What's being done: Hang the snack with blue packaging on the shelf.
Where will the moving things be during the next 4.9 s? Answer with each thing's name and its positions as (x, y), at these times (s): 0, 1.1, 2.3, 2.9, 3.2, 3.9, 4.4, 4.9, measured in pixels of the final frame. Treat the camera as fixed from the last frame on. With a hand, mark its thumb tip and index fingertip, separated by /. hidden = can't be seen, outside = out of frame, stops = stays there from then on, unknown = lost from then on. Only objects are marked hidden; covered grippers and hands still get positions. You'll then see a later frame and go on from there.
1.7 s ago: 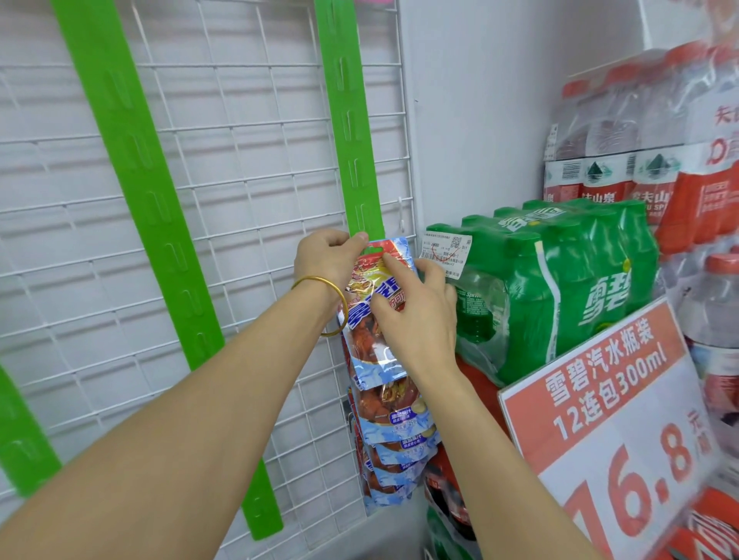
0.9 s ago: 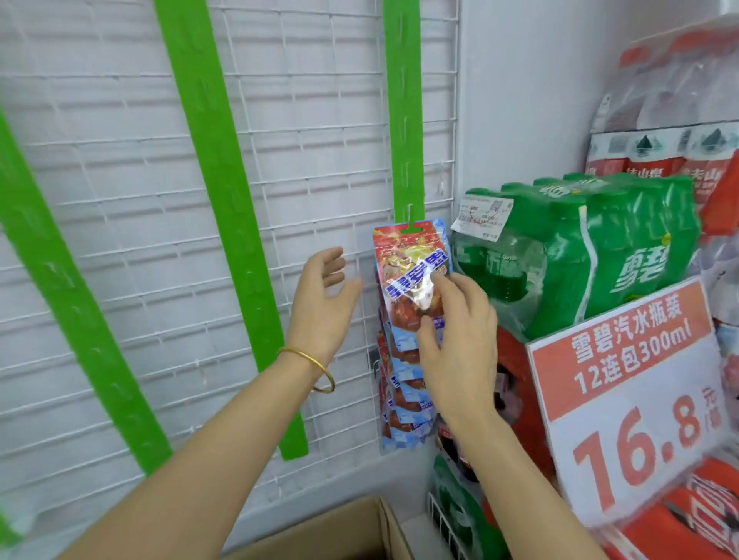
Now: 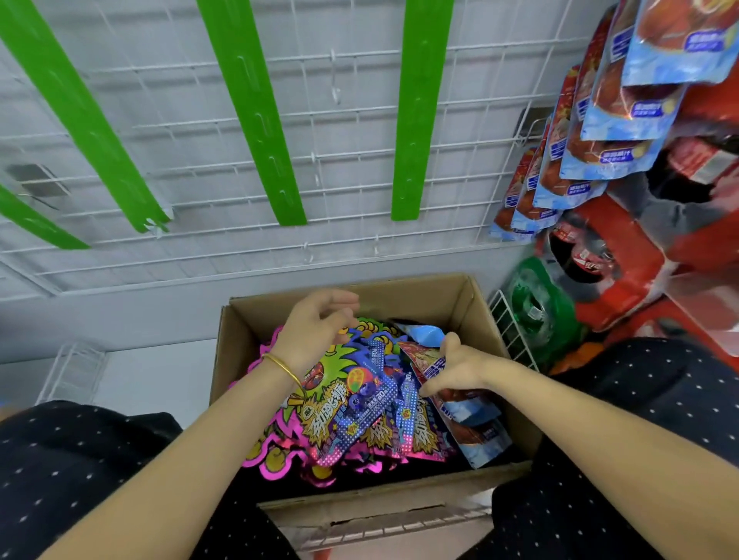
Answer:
blue and red snack pouch: (451, 387) outside outside outside (675, 13) stops
blue and red snack pouch: (423, 336) (423, 336) (423, 336) (423, 336) (423, 336) (408, 330) (398, 297) (365, 285)
left hand: (347, 309)/(358, 297) outside outside outside outside (347, 293)/(356, 275) (361, 289)/(370, 306) (363, 303)/(375, 288)
right hand: (417, 390)/(442, 349) outside outside outside outside (396, 337)/(409, 318) (408, 273)/(425, 294) (409, 261)/(412, 237)

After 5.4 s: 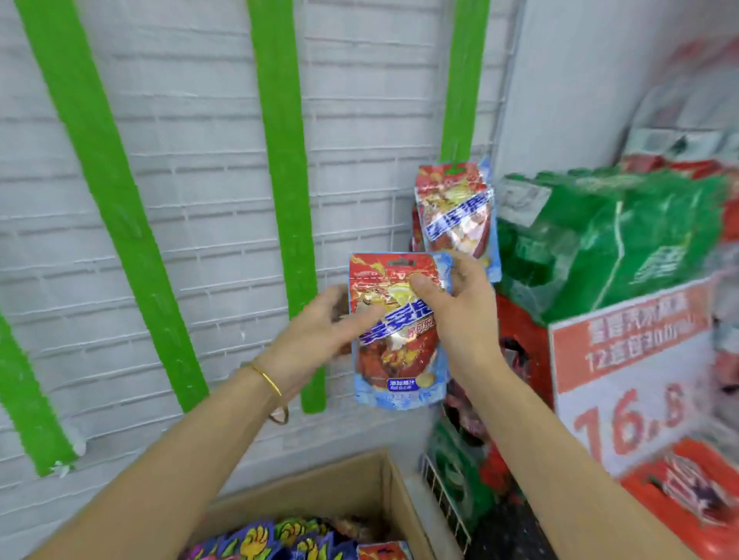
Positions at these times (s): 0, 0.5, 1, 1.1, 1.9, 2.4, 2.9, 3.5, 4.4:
blue and red snack pouch: (398, 330) (468, 189) (449, 179) (448, 186) (450, 275) stops
blue and red snack pouch: (383, 551) (383, 551) (383, 551) (383, 551) (383, 551) outside outside (377, 377) (451, 133)
left hand: (392, 315)/(385, 296) (463, 70)/(461, 84) (464, 65)/(465, 77) (464, 65)/(461, 77) (349, 356)/(344, 326) (259, 516)/(262, 487) (289, 534)/(293, 503) (359, 342)/(362, 340) (457, 22)/(462, 35)
right hand: (404, 270)/(421, 256) (500, 119)/(500, 93) (481, 100)/(478, 81) (479, 106)/(475, 91) (387, 364)/(383, 355) (381, 536)/(366, 520) (363, 532)/(367, 531) (386, 334)/(395, 284) (488, 51)/(479, 33)

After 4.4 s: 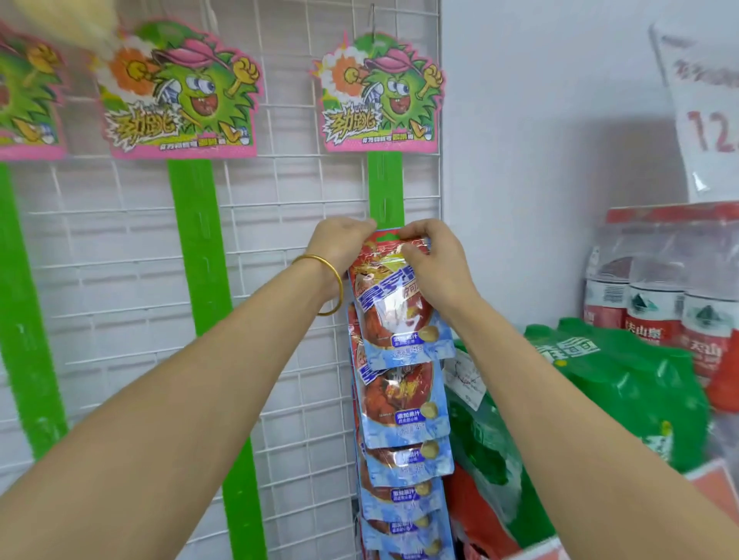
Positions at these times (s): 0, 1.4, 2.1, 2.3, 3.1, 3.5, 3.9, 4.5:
blue and red snack pouch: (398, 300) (418, 383) stops
blue and red snack pouch: hidden hidden outside outside outside (347, 435) (416, 285) (396, 273)
left hand: (378, 225)/(378, 239) outside outside outside outside (321, 454)/(334, 414) (374, 194)/(378, 211) (363, 175)/(376, 193)
right hand: (409, 244)/(399, 232) outside outside outside outside (336, 387)/(332, 375) (425, 231)/(417, 210) (407, 214)/(402, 201)

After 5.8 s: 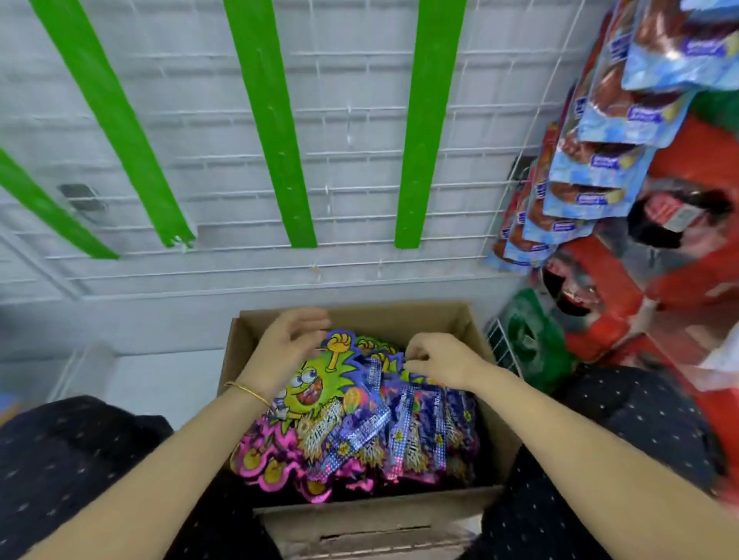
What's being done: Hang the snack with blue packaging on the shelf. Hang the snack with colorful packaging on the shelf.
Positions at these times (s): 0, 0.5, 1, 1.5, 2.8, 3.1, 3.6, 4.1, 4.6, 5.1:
colorful cartoon-shaped candy pack: (318, 398) (313, 390) (345, 329) (411, 243) (431, 246) (431, 253) (401, 252) stops
colorful cartoon-shaped candy pack: hidden hidden (305, 404) (305, 404) (305, 404) (305, 404) (305, 404) (348, 370) (370, 313) (407, 236)
left hand: (323, 331)/(330, 313) (279, 313)/(284, 299) (315, 301)/(314, 296) (401, 215)/(400, 211) (415, 200)/(402, 212) (412, 205)/(407, 218) (336, 287)/(337, 269) (309, 307)/(288, 292) (312, 306)/(312, 295) (417, 192)/(424, 187)
right hand: (403, 361)/(408, 358) (334, 390)/(364, 341) (400, 331)/(393, 305) (434, 224)/(437, 206) (428, 216)/(437, 230) (426, 230)/(434, 242) (367, 342)/(377, 335) (387, 337)/(382, 330) (430, 298)/(423, 288) (427, 204)/(425, 195)

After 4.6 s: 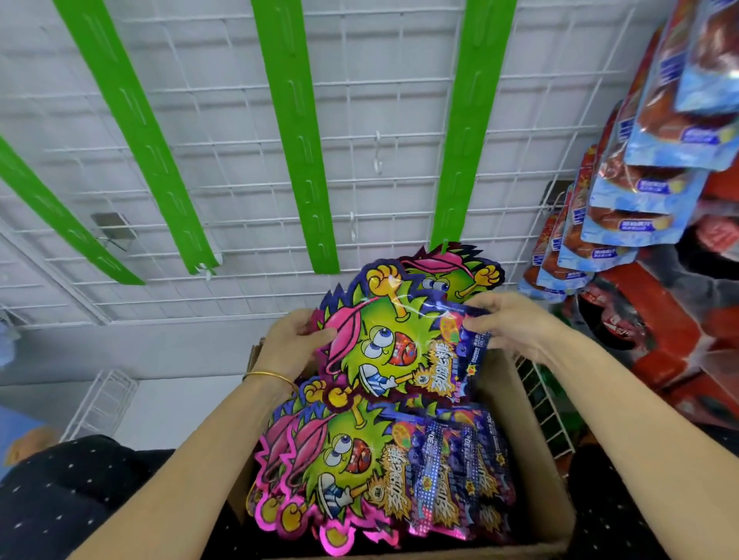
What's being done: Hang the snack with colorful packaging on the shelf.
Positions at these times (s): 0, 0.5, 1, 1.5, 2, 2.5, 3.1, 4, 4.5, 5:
colorful cartoon-shaped candy pack: (395, 341) (435, 262) (439, 267) (442, 265) (434, 272) (435, 271) (429, 270) (433, 309) stops
colorful cartoon-shaped candy pack: (352, 456) (352, 456) (352, 456) (352, 456) (352, 456) (352, 456) (352, 456) (364, 415) (414, 314) (458, 242)
left hand: (336, 335)/(336, 323) (449, 219)/(456, 213) (449, 191)/(435, 187) (449, 188)/(441, 215) (447, 186)/(444, 213) (442, 188)/(440, 214) (417, 229)/(420, 193) (330, 340)/(319, 317) (399, 296)/(391, 289) (451, 148)/(440, 144)
right hand: (461, 328)/(453, 317) (459, 230)/(456, 220) (466, 216)/(467, 224) (463, 203)/(475, 223) (456, 217)/(467, 230) (457, 211)/(469, 227) (472, 230)/(488, 215) (395, 401)/(405, 397) (432, 278)/(428, 239) (478, 191)/(481, 198)

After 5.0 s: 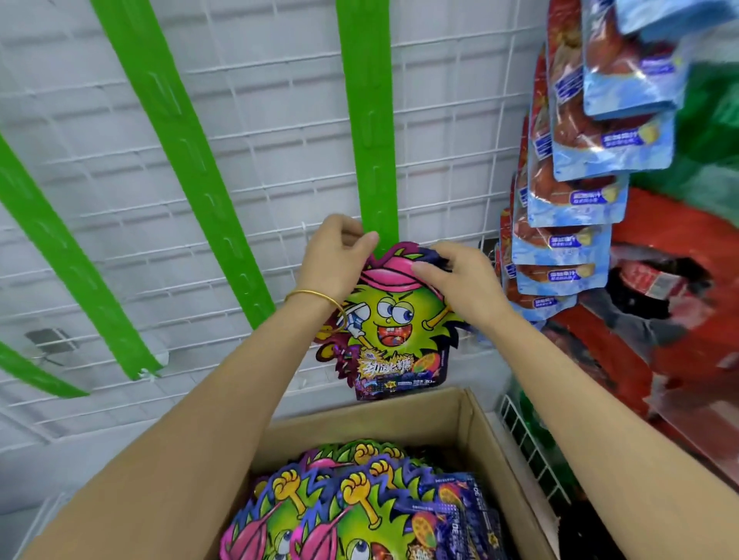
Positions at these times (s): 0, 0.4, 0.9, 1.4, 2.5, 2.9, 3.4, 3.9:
colorful cartoon-shaped candy pack: (393, 318) (394, 302) (396, 323) (396, 321) (380, 313) stops
colorful cartoon-shaped candy pack: (372, 537) (372, 537) (372, 537) (372, 537) outside (356, 525) (375, 371) (390, 291)
left hand: (375, 229)/(365, 224) (385, 224)/(372, 250) (382, 241)/(384, 242) (353, 307)/(350, 270) (277, 447)/(286, 421) (321, 493)/(310, 462) (369, 341)/(365, 337) (381, 201)/(367, 220)
right hand: (409, 262)/(414, 267) (403, 245)/(412, 248) (406, 267)/(415, 267) (416, 274)/(428, 260) (346, 499)/(345, 458) (362, 440)/(360, 437) (379, 325)/(382, 321) (404, 225)/(405, 224)

